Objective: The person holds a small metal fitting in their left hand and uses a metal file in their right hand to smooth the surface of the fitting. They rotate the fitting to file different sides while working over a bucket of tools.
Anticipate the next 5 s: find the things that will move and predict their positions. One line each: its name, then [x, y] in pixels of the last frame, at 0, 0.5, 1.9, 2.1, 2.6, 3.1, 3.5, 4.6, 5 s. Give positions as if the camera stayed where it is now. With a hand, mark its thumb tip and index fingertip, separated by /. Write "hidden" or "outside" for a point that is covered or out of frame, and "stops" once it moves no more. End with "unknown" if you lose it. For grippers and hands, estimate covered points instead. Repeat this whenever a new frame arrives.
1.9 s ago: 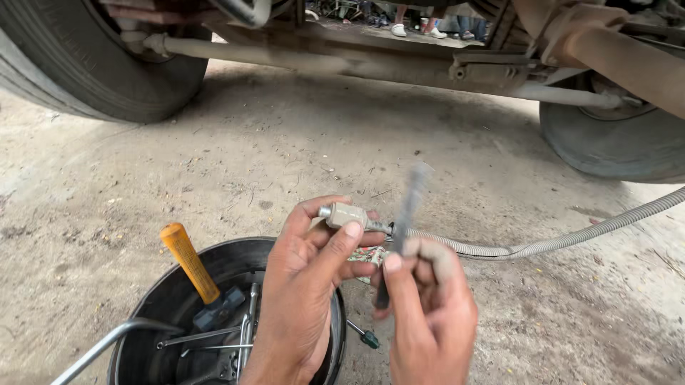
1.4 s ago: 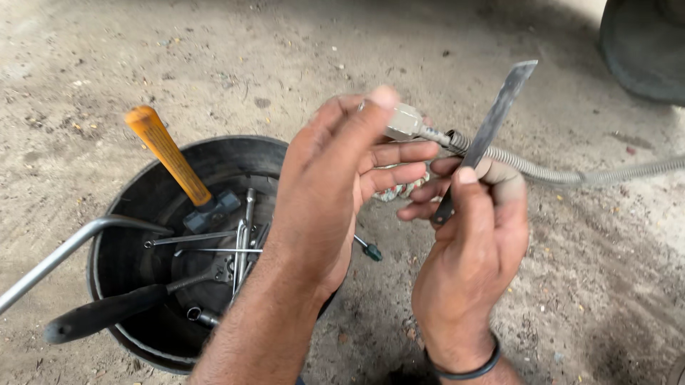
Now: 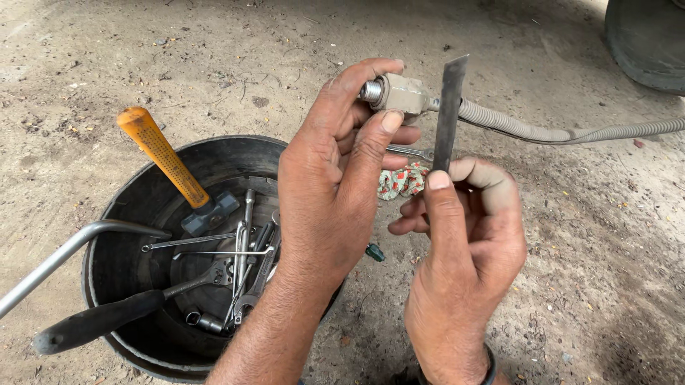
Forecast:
metal hex fitting on a grey corrugated hose: [402, 94] [401, 94] [411, 117] [408, 122] [408, 126] [425, 130] [427, 130] [425, 131] [421, 132]
flat dark metal file blade: [445, 135] [439, 139] [425, 149] [420, 158] [416, 162] [431, 160] [432, 161] [436, 155] [428, 153]
left hand: [391, 115]/[390, 66] [387, 117]/[386, 62] [375, 111]/[408, 92] [370, 112]/[409, 103] [375, 122]/[409, 113] [389, 134]/[419, 124] [392, 126]/[422, 116] [391, 128]/[418, 118] [389, 132]/[415, 124]
right hand: [442, 181]/[446, 171] [414, 178]/[425, 166] [410, 179]/[453, 128] [407, 187]/[448, 140] [403, 184]/[447, 137] [419, 181]/[463, 139] [421, 178]/[457, 133] stops

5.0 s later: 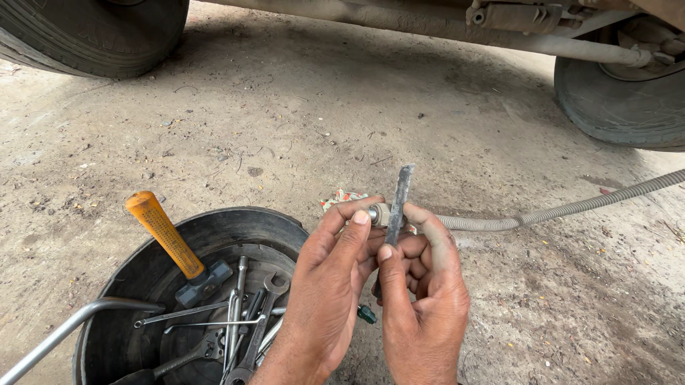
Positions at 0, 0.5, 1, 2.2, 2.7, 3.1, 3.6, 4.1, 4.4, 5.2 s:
flat dark metal file blade: [393, 230] [391, 231] [384, 226] [395, 252] [378, 262] [384, 262] [379, 266] stops
left hand: [357, 217]/[380, 207] [355, 218]/[379, 207] [359, 226]/[381, 219] [352, 216]/[376, 208] [356, 216]/[379, 208] [351, 214]/[374, 202] [350, 213]/[371, 199] [344, 211]/[369, 197] [344, 211]/[370, 202] [339, 214]/[361, 202]
right hand: [388, 254]/[411, 211] [386, 252]/[410, 207] [380, 247]/[393, 202] [394, 252]/[393, 242] [376, 268]/[406, 220] [386, 261]/[412, 222] [381, 266]/[410, 225] [374, 267]/[397, 228] stops

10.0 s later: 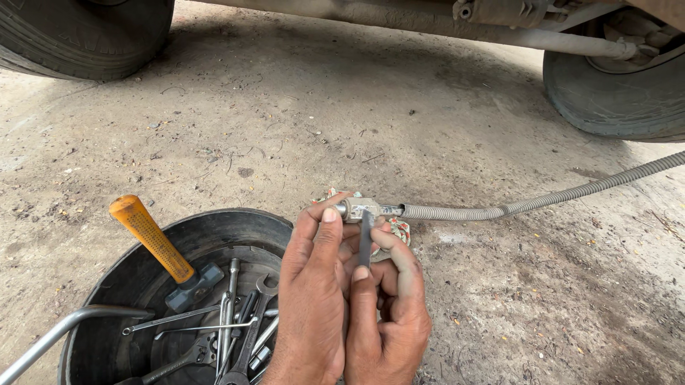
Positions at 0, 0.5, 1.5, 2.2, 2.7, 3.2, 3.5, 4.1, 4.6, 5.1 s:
metal hex fitting on a grey corrugated hose: [363, 210] [362, 210] [335, 210] [345, 207] [349, 207] [370, 216] [371, 218] [375, 222] [374, 221] [382, 223]
flat dark metal file blade: [363, 267] [363, 268] [371, 256] [397, 235] [385, 194] [412, 205] [414, 213] [419, 210] stops
left hand: [326, 214]/[352, 198] [328, 211]/[354, 197] [310, 205]/[336, 207] [317, 210]/[345, 189] [313, 196]/[351, 164] [334, 209]/[366, 179] [340, 207]/[372, 181] [345, 209]/[376, 182] [344, 210]/[376, 186] [351, 210]/[382, 185]
right hand: [365, 268]/[385, 231] [364, 270]/[382, 234] [370, 258]/[374, 233] [397, 241]/[397, 228] [371, 194]/[381, 185] [389, 208]/[400, 195] [392, 223]/[400, 205] [395, 214]/[407, 203] [393, 219]/[404, 206] [399, 213]/[410, 199]

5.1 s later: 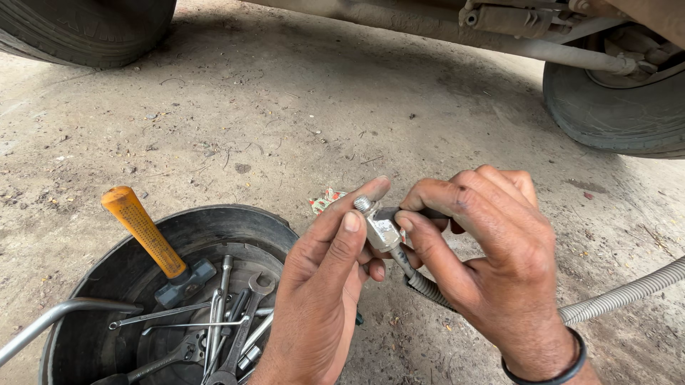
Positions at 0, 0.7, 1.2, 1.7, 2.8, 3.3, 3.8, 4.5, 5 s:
metal hex fitting on a grey corrugated hose: [381, 229] [371, 222] [357, 212] [369, 215] [358, 222] [344, 218] [339, 215] [346, 215] [353, 214]
flat dark metal file blade: [421, 215] [422, 218] [426, 217] [418, 224] [390, 216] [382, 218] [376, 232] [385, 220] [393, 213]
left hand: [351, 214]/[383, 190] [340, 212]/[373, 187] [324, 205]/[357, 177] [341, 212]/[372, 183] [336, 215]/[358, 188] [320, 219]/[343, 187] [315, 218]/[338, 186] [321, 212]/[344, 183] [329, 213]/[352, 189]
right hand: [399, 219]/[412, 206] [397, 227]/[410, 211] [408, 219]/[413, 210] [393, 222]/[401, 211] [368, 214]/[379, 202] [365, 214]/[373, 207] [365, 227]/[371, 226] [367, 215]/[370, 204] [373, 213]/[376, 199]

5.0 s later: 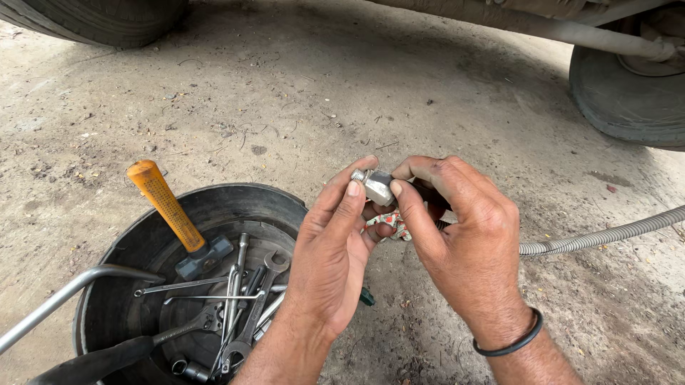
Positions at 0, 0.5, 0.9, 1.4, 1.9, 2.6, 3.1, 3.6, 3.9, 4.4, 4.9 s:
metal hex fitting on a grey corrugated hose: [376, 187] [375, 189] [376, 190] [372, 188] [374, 186] [373, 187] [369, 184] [371, 188] [376, 192] [369, 187] [360, 181]
flat dark metal file blade: [417, 186] [415, 194] [419, 195] [414, 193] [420, 202] [417, 202] [409, 203] [414, 204] [415, 201] [413, 204] [419, 206]
left hand: [352, 184]/[374, 163] [355, 185]/[375, 163] [355, 186]/[376, 163] [352, 185]/[369, 160] [350, 183]/[370, 158] [351, 184]/[371, 157] [348, 183]/[368, 157] [351, 185]/[369, 161] [360, 189]/[379, 169] [349, 187]/[366, 162] [337, 179]/[357, 156]
right hand: [397, 185]/[401, 171] [396, 195]/[398, 179] [397, 191]/[398, 180] [393, 194]/[396, 182] [397, 200]/[397, 185] [396, 201]/[393, 178] [392, 208]/[389, 188] [391, 203]/[391, 180] [391, 201]/[393, 177] [391, 205]/[390, 184] [390, 205]/[391, 186]

